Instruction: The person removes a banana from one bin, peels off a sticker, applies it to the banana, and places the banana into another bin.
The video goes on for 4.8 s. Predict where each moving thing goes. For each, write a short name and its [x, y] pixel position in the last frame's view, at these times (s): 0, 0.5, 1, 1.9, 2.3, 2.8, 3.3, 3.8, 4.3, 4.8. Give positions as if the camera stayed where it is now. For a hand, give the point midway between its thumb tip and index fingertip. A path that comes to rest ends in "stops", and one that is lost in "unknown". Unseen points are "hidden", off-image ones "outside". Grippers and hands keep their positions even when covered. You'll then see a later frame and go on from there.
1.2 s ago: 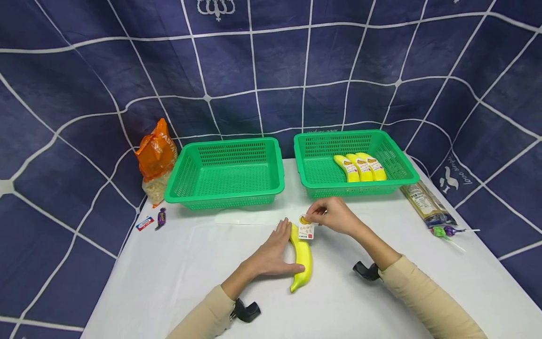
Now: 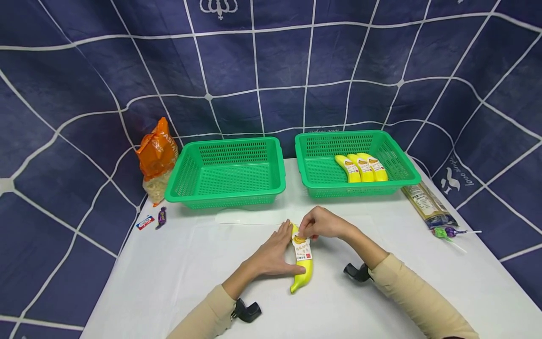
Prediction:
right hand: [298, 239] [299, 241] [298, 240] [299, 240] [296, 248] [304, 257] stops

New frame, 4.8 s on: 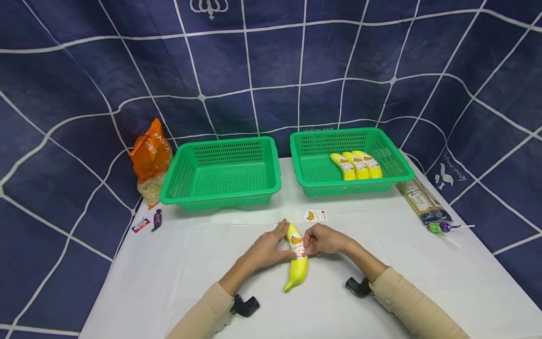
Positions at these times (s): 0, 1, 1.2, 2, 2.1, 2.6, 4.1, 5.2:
yellow banana: [299, 256] [299, 257] [299, 257] [300, 256] [300, 256] [299, 256] [299, 258] [353, 224]
white sticker with banana picture: [297, 248] [296, 248] [297, 248] [297, 247] [297, 247] [297, 249] [298, 250] [348, 215]
right hand: [304, 255] [301, 248] [298, 244] [295, 245] [295, 246] [294, 247] [296, 247] [344, 209]

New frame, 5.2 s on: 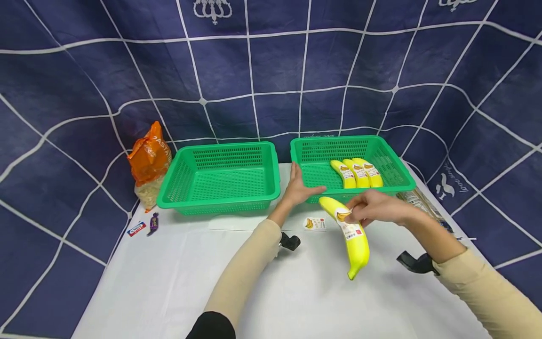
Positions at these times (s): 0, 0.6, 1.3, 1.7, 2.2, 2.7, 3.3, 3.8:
yellow banana: [354, 234] [347, 165] [332, 167] [335, 174] stops
white sticker with banana picture: [349, 224] [343, 158] [329, 163] [332, 170] stops
right hand: [345, 218] [340, 154] [326, 161] [330, 171] stops

